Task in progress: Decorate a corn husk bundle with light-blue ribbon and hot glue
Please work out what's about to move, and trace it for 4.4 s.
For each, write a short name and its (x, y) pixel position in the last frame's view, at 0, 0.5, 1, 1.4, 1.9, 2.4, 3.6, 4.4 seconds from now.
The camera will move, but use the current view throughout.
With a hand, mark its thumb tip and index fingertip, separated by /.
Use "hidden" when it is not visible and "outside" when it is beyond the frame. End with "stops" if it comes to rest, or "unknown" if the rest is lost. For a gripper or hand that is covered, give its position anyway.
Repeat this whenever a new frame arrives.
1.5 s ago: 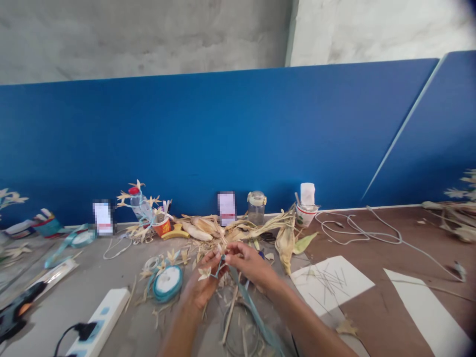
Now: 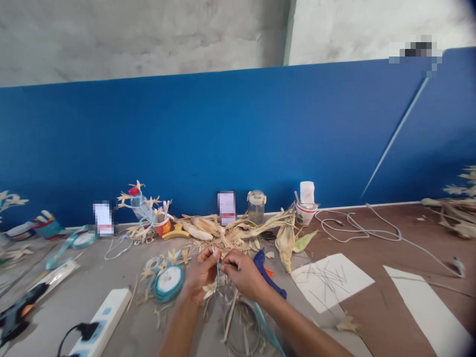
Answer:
corn husk flower stem: (217, 272) (217, 276) (222, 270) (218, 272) (219, 267) (222, 266) (217, 259) (220, 258)
light-blue ribbon strip: (260, 317) (259, 323) (248, 306) (248, 308) (256, 318) (245, 309) (250, 309) (253, 317)
left hand: (220, 253)/(217, 255) (223, 255)/(219, 253) (221, 259)/(224, 255) (221, 262)/(221, 266) (223, 255)/(218, 255) stops

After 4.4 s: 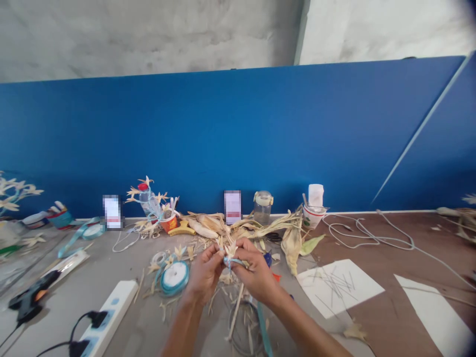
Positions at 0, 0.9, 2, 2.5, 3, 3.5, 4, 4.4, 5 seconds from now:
corn husk flower stem: (228, 257) (226, 258) (214, 247) (219, 249) (224, 251) (227, 251) (229, 249) (229, 251) (225, 254)
light-blue ribbon strip: (260, 317) (256, 319) (226, 270) (243, 313) stops
left hand: (226, 250)/(224, 252) (224, 248)/(223, 250) (208, 242)/(202, 244) (213, 243)/(209, 245) (218, 245)/(211, 246) (221, 247)/(214, 249) (223, 247)/(220, 249) (226, 246)/(224, 245) (224, 248)/(223, 251)
right hand: (230, 262)/(228, 270) (228, 268)/(223, 271) (243, 284)/(241, 294) (235, 260)/(232, 256) (226, 259)/(233, 260) (227, 257)/(234, 268) (236, 257)/(239, 266) (235, 257)/(232, 260) (235, 253)/(230, 253)

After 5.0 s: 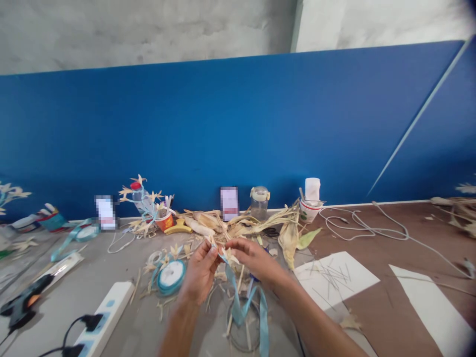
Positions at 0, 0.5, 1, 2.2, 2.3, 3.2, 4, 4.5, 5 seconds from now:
corn husk flower stem: (221, 252) (225, 255) (229, 259) (230, 254) (230, 256) (230, 265) (216, 261) (209, 255) (233, 255)
light-blue ribbon strip: (239, 309) (240, 309) (239, 311) (239, 307) (238, 308) (252, 300) (241, 248) (229, 280) (243, 310)
right hand: (230, 251)/(226, 250) (232, 264)/(233, 262) (236, 267)/(238, 267) (227, 257)/(235, 258) (226, 258)/(236, 260) (260, 263)/(254, 258) (271, 228)/(262, 222) (338, 329)/(285, 279) (263, 269)/(264, 262)

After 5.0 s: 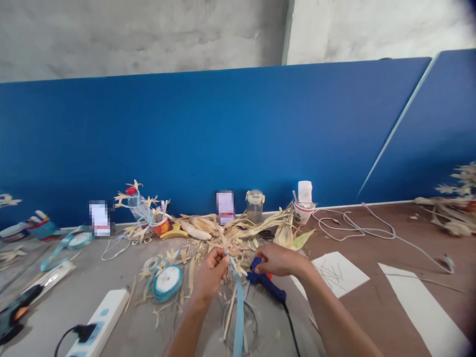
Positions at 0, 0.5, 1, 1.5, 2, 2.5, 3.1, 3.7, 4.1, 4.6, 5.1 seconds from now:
blue hot glue gun: (263, 278) (259, 274) (268, 264) (270, 262) (271, 265) (272, 267) (271, 267) (272, 270) (271, 270) (271, 263) (264, 279)
left hand: (230, 255)/(227, 259) (234, 259)/(227, 262) (235, 261)/(227, 263) (236, 262)/(230, 265) (237, 263)/(232, 266) (239, 263)/(232, 266) (238, 264)/(232, 265) (237, 263)/(230, 266) (238, 263)/(230, 266) (236, 262)/(228, 265) (230, 260)/(224, 262)
right hand: (259, 271)/(260, 265) (267, 292)/(264, 268) (271, 272)/(268, 267) (266, 273)/(266, 274) (266, 277)/(267, 278) (268, 279)/(270, 281) (269, 283)/(272, 286) (271, 287)/(276, 289) (271, 285)/(276, 287) (269, 272)/(269, 273) (275, 287)/(271, 274)

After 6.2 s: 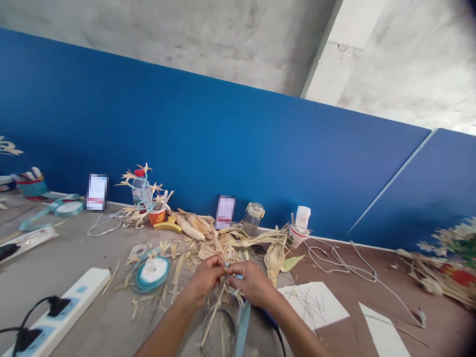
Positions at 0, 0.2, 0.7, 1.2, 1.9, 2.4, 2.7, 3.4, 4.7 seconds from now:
light-blue ribbon strip: (244, 317) (245, 324) (242, 327) (249, 325) (242, 326) (241, 322) (247, 319) (249, 308) (260, 273)
left hand: (228, 270)/(223, 271) (228, 272)/(225, 270) (228, 266)/(221, 269) (233, 272)/(231, 268) (229, 276)/(235, 274) (233, 276)/(231, 271) (232, 268)/(229, 266) (232, 266)/(228, 262) (225, 260)/(225, 263)
right hand: (230, 281)/(225, 283) (223, 285)/(225, 280) (232, 272)/(229, 271) (237, 277)/(233, 274) (237, 277)/(238, 281) (237, 280)/(235, 282) (239, 282)/(232, 289) (246, 301)/(238, 290) (284, 267)/(281, 266)

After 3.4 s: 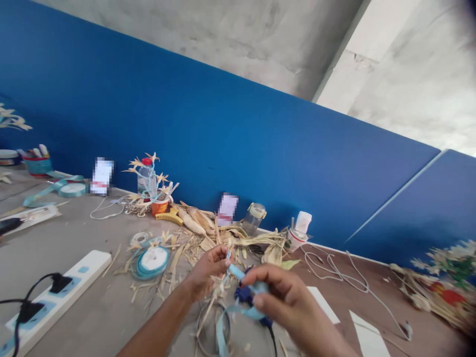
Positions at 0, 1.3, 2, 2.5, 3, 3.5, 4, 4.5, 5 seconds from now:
corn husk flower stem: (225, 266) (222, 260) (222, 253) (221, 243) (226, 244) (221, 240) (221, 242) (219, 248) (221, 246)
light-blue ribbon strip: (249, 302) (262, 270) (241, 300) (210, 289) (208, 282) (206, 279) (206, 282) (217, 285) (214, 292)
left hand: (234, 262)/(229, 258) (227, 255)/(226, 259) (227, 252)/(228, 252) (219, 243)/(219, 241) (223, 247)/(222, 242) (219, 243)/(216, 240) (217, 243)/(214, 239) (218, 248)/(212, 239) (219, 244)/(216, 241)
right hand: (250, 296)/(242, 284) (288, 267)/(284, 266) (247, 302)/(235, 285) (247, 309)/(233, 290) (230, 251)/(226, 245) (232, 246)/(230, 245) (221, 252)/(222, 259) (226, 255)/(229, 264) (233, 252)/(230, 254)

